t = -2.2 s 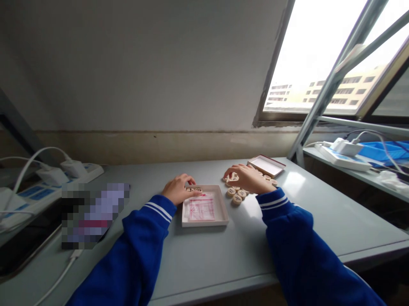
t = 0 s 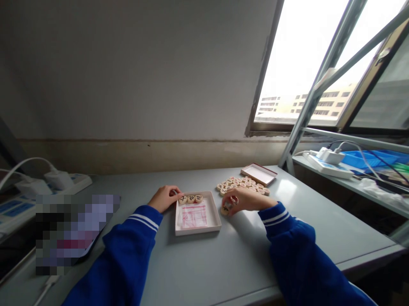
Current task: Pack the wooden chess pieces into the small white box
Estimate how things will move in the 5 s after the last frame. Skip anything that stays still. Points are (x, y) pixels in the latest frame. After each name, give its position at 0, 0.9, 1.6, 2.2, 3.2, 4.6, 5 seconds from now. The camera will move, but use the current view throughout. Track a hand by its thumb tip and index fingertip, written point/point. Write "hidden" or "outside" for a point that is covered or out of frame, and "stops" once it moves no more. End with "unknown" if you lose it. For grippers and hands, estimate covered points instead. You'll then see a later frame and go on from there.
round wooden chess piece: (226, 210) (207, 193) stops
round wooden chess piece: hidden hidden (206, 197) (186, 201) (184, 202) hidden (185, 202)
round wooden chess piece: hidden hidden hidden (222, 191) (194, 200) stops
left hand: (186, 194)/(181, 197) (184, 190)/(181, 194) (185, 188)/(183, 192) (191, 196)/(184, 191) (191, 200)/(185, 192) (192, 198)/(184, 193) (186, 191)/(183, 192)
right hand: (229, 214)/(224, 205) (214, 190)/(215, 190) (207, 201)/(206, 195) (221, 190)/(220, 187) (195, 203)/(195, 196) (202, 203)/(200, 195) (220, 196)/(217, 192)

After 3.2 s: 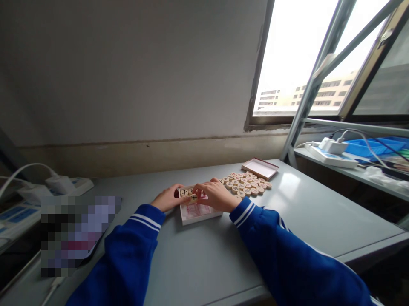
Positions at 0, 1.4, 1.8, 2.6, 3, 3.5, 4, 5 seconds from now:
round wooden chess piece: hidden hidden hidden hidden hidden (240, 194) (188, 208) (185, 208)
left hand: (192, 198)/(186, 190) (193, 196)/(185, 191) (186, 189)/(183, 190) (190, 192)/(183, 191) (187, 191)/(183, 190) (183, 190)/(183, 190) (183, 189)/(185, 190) (191, 202)/(187, 189)
right hand: (196, 201)/(195, 194) (202, 200)/(200, 192) (221, 192)/(218, 188) (209, 199)/(208, 194) (211, 193)/(213, 193) (242, 199)/(239, 193) (191, 211)/(189, 205) (232, 193)/(232, 188)

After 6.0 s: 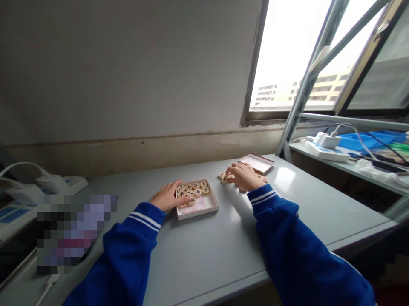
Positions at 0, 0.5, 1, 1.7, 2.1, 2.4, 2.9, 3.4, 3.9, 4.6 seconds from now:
round wooden chess piece: (222, 177) (218, 182) (199, 199) stops
round wooden chess piece: hidden hidden hidden hidden (223, 180) (209, 191) (207, 195) stops
round wooden chess piece: hidden hidden hidden hidden hidden hidden hidden hidden (240, 188) (183, 206)
left hand: (190, 197)/(181, 181) (191, 197)/(183, 184) (191, 197)/(183, 183) (191, 196)/(183, 184) (191, 196)/(183, 184) (191, 196)/(183, 184) (191, 196)/(183, 183) (183, 185)/(181, 185) (180, 185)/(179, 185) (180, 187)/(180, 185)
right hand: (224, 177)/(225, 174) (217, 183)/(219, 180) (201, 202)/(201, 194) (223, 174)/(222, 172) (220, 182)/(221, 180) (209, 197)/(207, 191) (207, 200)/(209, 195) (242, 189)/(237, 181) (241, 190)/(239, 187) (186, 210)/(184, 203)

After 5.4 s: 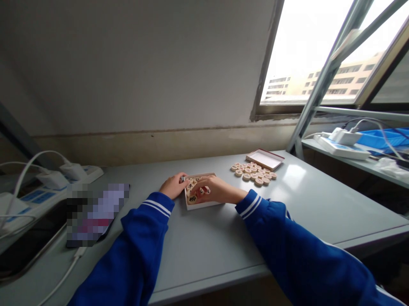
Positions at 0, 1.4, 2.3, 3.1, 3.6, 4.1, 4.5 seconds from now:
round wooden chess piece: hidden (221, 181) (203, 199) stops
round wooden chess piece: hidden hidden hidden (226, 181) (209, 197) stops
left hand: (190, 180)/(188, 178) (196, 194)/(190, 174) (202, 195)/(188, 172) stops
right hand: (197, 201)/(192, 196) (221, 184)/(220, 179) (215, 187)/(214, 187) (226, 183)/(227, 180) (214, 199)/(210, 195) (216, 196)/(215, 195) (219, 190)/(219, 190)

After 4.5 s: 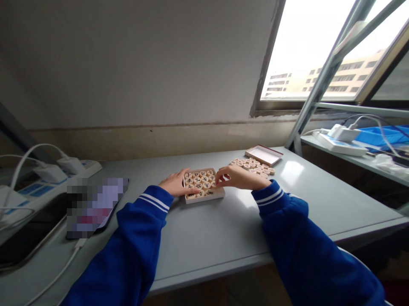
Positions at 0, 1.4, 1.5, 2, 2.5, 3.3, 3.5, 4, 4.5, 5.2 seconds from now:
round wooden chess piece: hidden hidden hidden hidden hidden (223, 166) (195, 173) (190, 175) stops
round wooden chess piece: hidden hidden hidden hidden hidden hidden hidden (234, 163) (199, 171) (197, 173)
left hand: (200, 190)/(188, 168) (200, 190)/(189, 168) (200, 190)/(189, 168) (200, 190)/(188, 168) (187, 173)/(186, 172) (186, 171)/(188, 172) (186, 169)/(189, 172) (191, 172)/(189, 174) (188, 171)/(189, 173) (186, 170)/(189, 174)
right hand: (217, 184)/(217, 185) (218, 191)/(214, 187) (217, 192)/(215, 189) (217, 190)/(213, 187) (223, 173)/(219, 170) (222, 167)/(224, 165) (193, 175)/(195, 170) (236, 161)/(234, 163) (201, 173)/(197, 167) (243, 161)/(241, 164)

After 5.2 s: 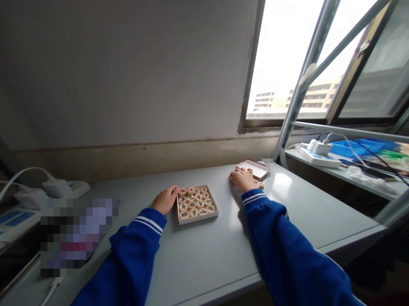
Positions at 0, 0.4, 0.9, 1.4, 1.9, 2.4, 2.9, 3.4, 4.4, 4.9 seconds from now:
round wooden chess piece: (232, 178) (198, 188) stops
round wooden chess piece: hidden hidden hidden hidden hidden hidden (236, 180) (215, 182) (183, 197) (184, 197)
left hand: (178, 188)/(182, 191) (180, 189)/(181, 191) (180, 189)/(181, 191) (176, 189)/(180, 191) (176, 189)/(181, 191) (177, 190)/(181, 191) (177, 190)/(181, 190) (175, 190)/(180, 189) (185, 196)/(180, 186) (186, 196)/(181, 187)
right hand: (234, 176)/(232, 179) (200, 190)/(197, 186) (212, 181)/(209, 177) unknown

